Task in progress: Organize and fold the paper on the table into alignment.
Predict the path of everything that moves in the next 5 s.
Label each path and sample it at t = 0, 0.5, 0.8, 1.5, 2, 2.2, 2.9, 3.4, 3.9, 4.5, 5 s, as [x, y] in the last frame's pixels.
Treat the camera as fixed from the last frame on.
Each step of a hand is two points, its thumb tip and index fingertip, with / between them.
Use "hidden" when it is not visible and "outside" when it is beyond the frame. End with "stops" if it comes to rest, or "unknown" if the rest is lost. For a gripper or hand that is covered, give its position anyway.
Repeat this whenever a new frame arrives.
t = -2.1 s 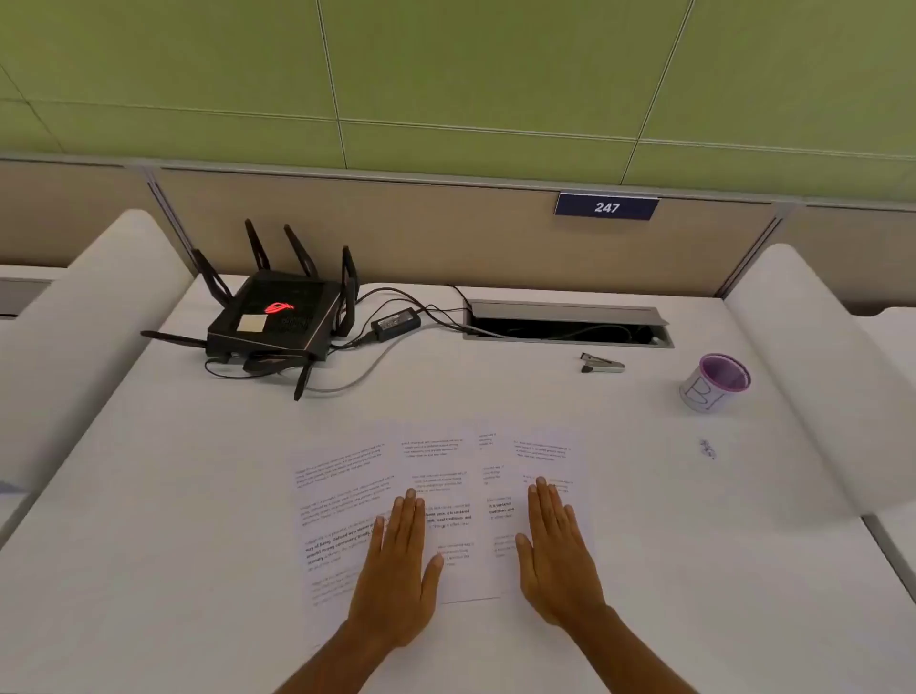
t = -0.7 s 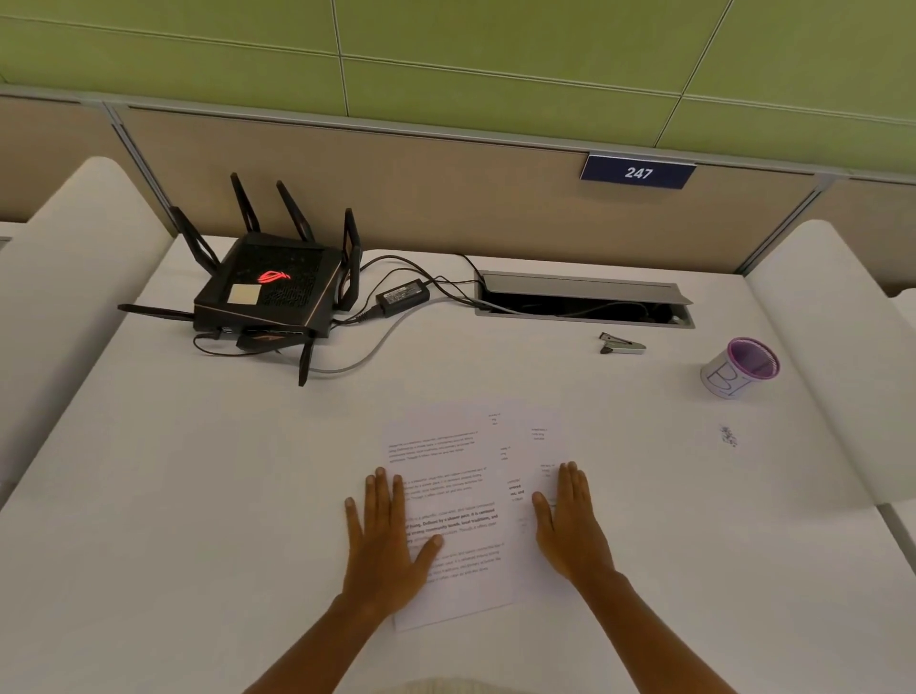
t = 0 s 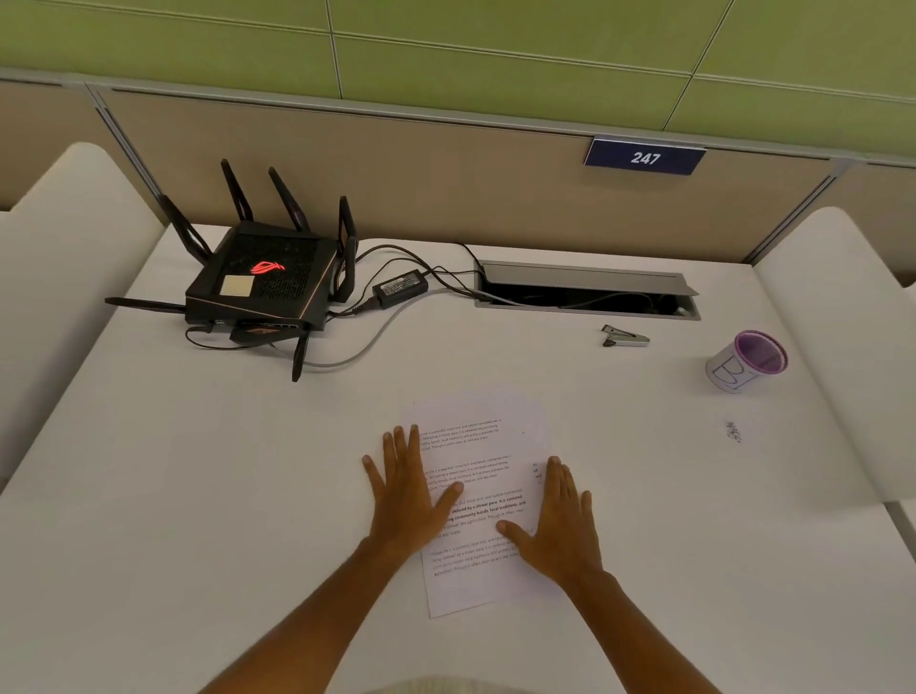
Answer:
stack of printed paper sheets: [477, 501] [478, 501] [486, 497] [496, 497] [499, 497] [501, 493] [499, 476] [512, 487] [528, 404] [529, 441] [521, 443]
left hand: [461, 481]/[412, 428] [457, 465]/[417, 398] [465, 468]/[427, 402] [483, 490]/[461, 454] [486, 471]/[455, 418] [489, 479]/[467, 432] [461, 483]/[451, 455] [482, 487]/[458, 453] [487, 428]/[454, 392] [479, 453]/[456, 425] [482, 455]/[452, 426]
right hand: [499, 518]/[556, 460] [497, 517]/[556, 458] [497, 518]/[555, 458] [502, 522]/[555, 460] [503, 522]/[555, 459] [504, 520]/[555, 459] [535, 485]/[586, 440] [554, 487]/[565, 462] [577, 434]/[596, 411] [558, 460]/[584, 426] [548, 465]/[572, 430]

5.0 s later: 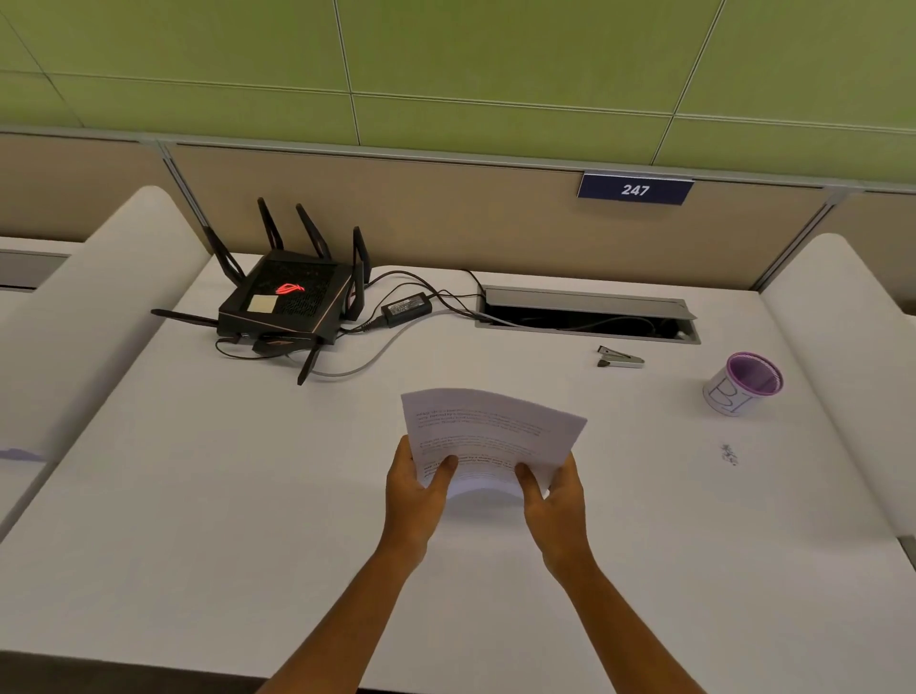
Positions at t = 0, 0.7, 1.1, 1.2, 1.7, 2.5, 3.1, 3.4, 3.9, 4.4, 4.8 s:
stack of printed paper sheets: [490, 441] [438, 436] [462, 460] [473, 463] [486, 435] [496, 450] [469, 463] [475, 470] [496, 469] [503, 419] [507, 436]
left hand: [454, 451]/[428, 423] [414, 459]/[402, 441] [407, 479]/[393, 460] [383, 473]/[370, 458] [424, 437]/[414, 425] [436, 453]/[426, 446] [412, 470]/[400, 459] [436, 494]/[423, 484] [417, 484]/[419, 475] [459, 417]/[457, 404] [464, 446]/[458, 432]
right hand: [519, 466]/[541, 433] [528, 478]/[525, 460] [527, 473]/[535, 459] [539, 469]/[545, 455] [562, 443]/[566, 429] [559, 455]/[561, 445] [569, 448]/[552, 441] [520, 473]/[521, 459] [535, 454]/[536, 443] [544, 437]/[542, 422] [544, 449]/[540, 446]

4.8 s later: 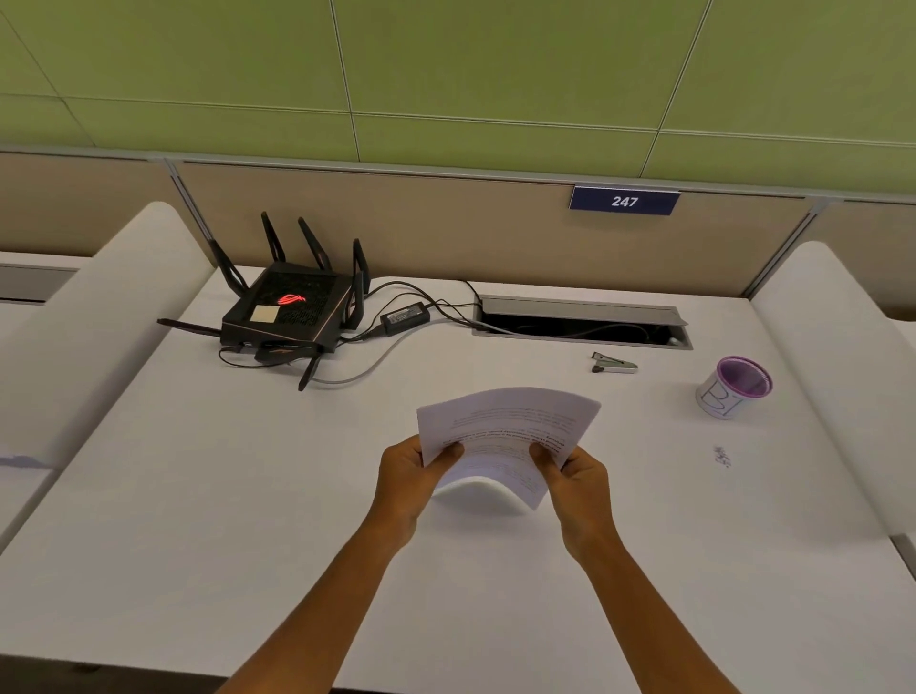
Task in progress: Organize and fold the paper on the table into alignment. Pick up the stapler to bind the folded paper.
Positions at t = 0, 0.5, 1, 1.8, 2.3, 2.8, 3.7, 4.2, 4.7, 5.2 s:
stack of printed paper sheets: [501, 436] [466, 438] [433, 440] [472, 445] [488, 456] [493, 474] [515, 512] [508, 498] [493, 486] [489, 488]
left hand: [459, 446]/[453, 433] [433, 447]/[430, 445] [418, 465]/[407, 451] [404, 448]/[394, 435] [416, 468]/[412, 458] [420, 497]/[416, 485] [476, 430]/[484, 431] [475, 417]/[486, 428] [463, 419]/[474, 424] [462, 426]/[472, 432]
right hand: [537, 449]/[533, 445] [525, 460]/[520, 448] [506, 478]/[509, 461] [556, 439]/[548, 431] [564, 456]/[560, 444] [563, 427]/[559, 422] [514, 430]/[513, 428] [515, 414]/[518, 417] [594, 380]/[613, 348] [594, 373]/[598, 358]

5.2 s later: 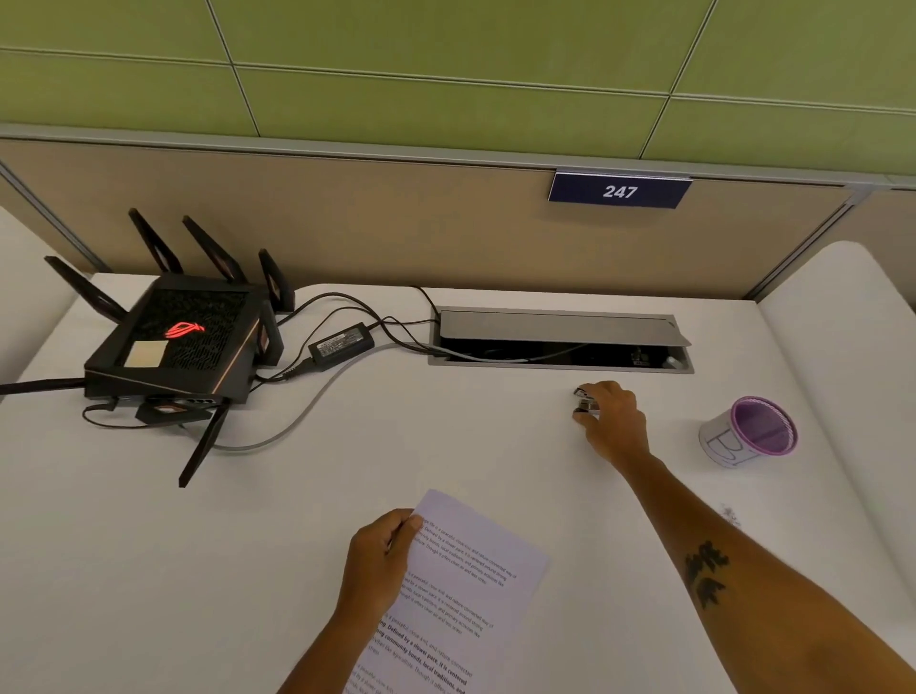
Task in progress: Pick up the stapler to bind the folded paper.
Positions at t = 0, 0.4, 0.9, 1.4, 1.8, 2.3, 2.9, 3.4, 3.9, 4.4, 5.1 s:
stack of printed paper sheets: [447, 608] [440, 628] [416, 663] outside outside outside outside outside outside outside outside
small silver stapler: [590, 403] [541, 444] [475, 529] [456, 564] [446, 579] [436, 592] [423, 597] [424, 595] [488, 575] [446, 660] [509, 642]
left hand: [411, 516]/[425, 522] [412, 528]/[425, 537] [412, 546]/[420, 554] [409, 570]/[416, 573] [407, 577]/[414, 583] [405, 584]/[409, 588] [435, 609]/[423, 597] [423, 593]/[422, 587] [389, 569]/[391, 559] [387, 602]/[415, 567] outside/[346, 600]
right hand: [579, 415]/[583, 394] [526, 454]/[523, 428] [456, 554]/[448, 514] [439, 593]/[429, 548] [431, 605]/[424, 566] [426, 610]/[428, 586] [437, 594]/[425, 585] [431, 603]/[429, 583] [459, 593]/[464, 583] [407, 644]/[417, 599] [444, 638]/[434, 597]

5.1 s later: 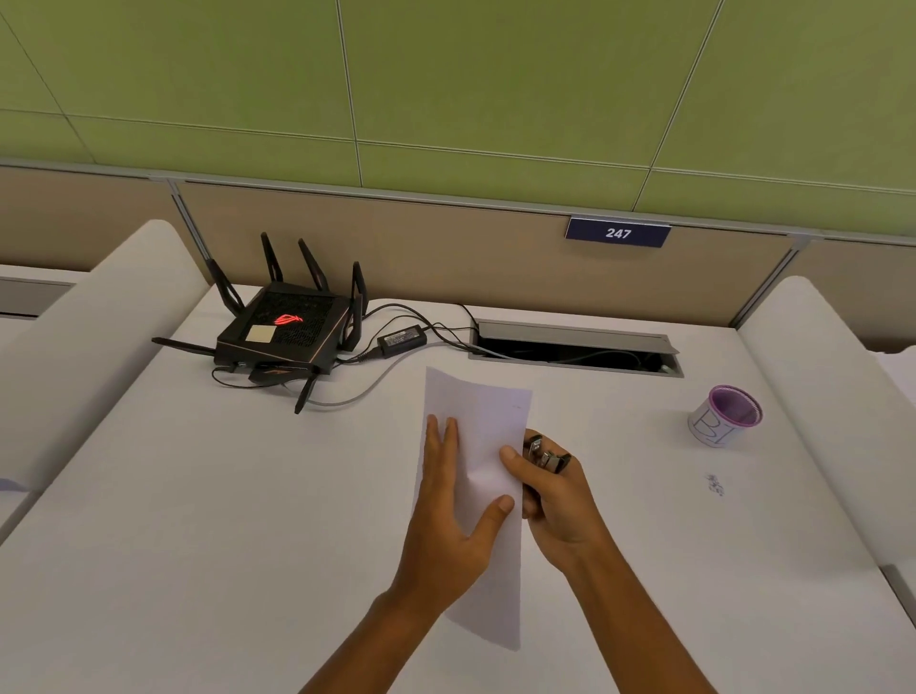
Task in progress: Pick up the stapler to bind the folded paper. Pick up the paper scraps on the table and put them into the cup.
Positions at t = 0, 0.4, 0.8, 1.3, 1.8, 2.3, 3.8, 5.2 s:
stack of printed paper sheets: [479, 494] [479, 507] [482, 510] [472, 499] [466, 470] [449, 439] [439, 429] [442, 424]
small silver stapler: [544, 456] [530, 462] [532, 478] [571, 505] [546, 476] [515, 440] [521, 441] [608, 393]
left hand: [508, 492]/[446, 421] [516, 498]/[457, 418] [479, 482]/[468, 449] [436, 471]/[434, 451] [424, 484]/[412, 448] [407, 446]/[399, 420] [423, 455]/[402, 422] [543, 481]/[511, 447]
right hand: [504, 449]/[496, 437] [499, 446]/[485, 435] [487, 465]/[481, 445] [529, 497]/[536, 485] [510, 471]/[520, 465] [492, 443]/[495, 436] [510, 447]/[519, 428] [615, 403]/[606, 386]

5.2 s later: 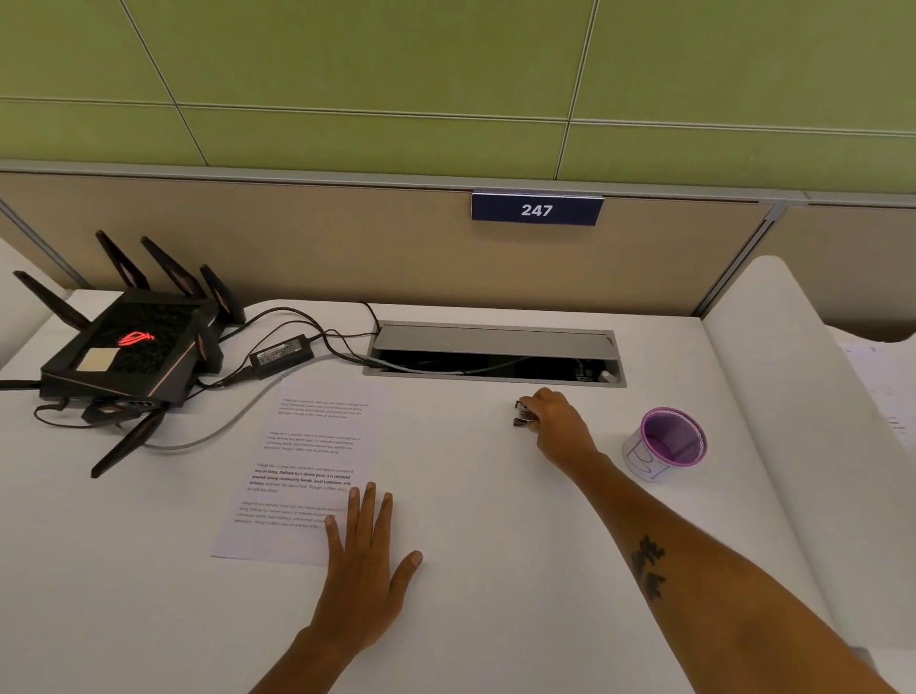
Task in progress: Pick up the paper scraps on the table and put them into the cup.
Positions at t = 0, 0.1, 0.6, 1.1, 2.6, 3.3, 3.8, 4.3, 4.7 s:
small paper scraps: [645, 535] [645, 535] [645, 535] [645, 535] [634, 536] [704, 514] [681, 436] [677, 425] [677, 438]
left hand: [413, 549]/[387, 498] [418, 549]/[390, 498] [450, 556]/[422, 499] [549, 593]/[516, 522] [563, 636]/[520, 520] [561, 647]/[519, 519] stops
right hand: [534, 427]/[525, 405] [534, 427]/[526, 404] [543, 468]/[556, 430] [644, 575]/[688, 539] [654, 566]/[641, 551] [702, 516]/[706, 506] [682, 441]/[684, 431] stops

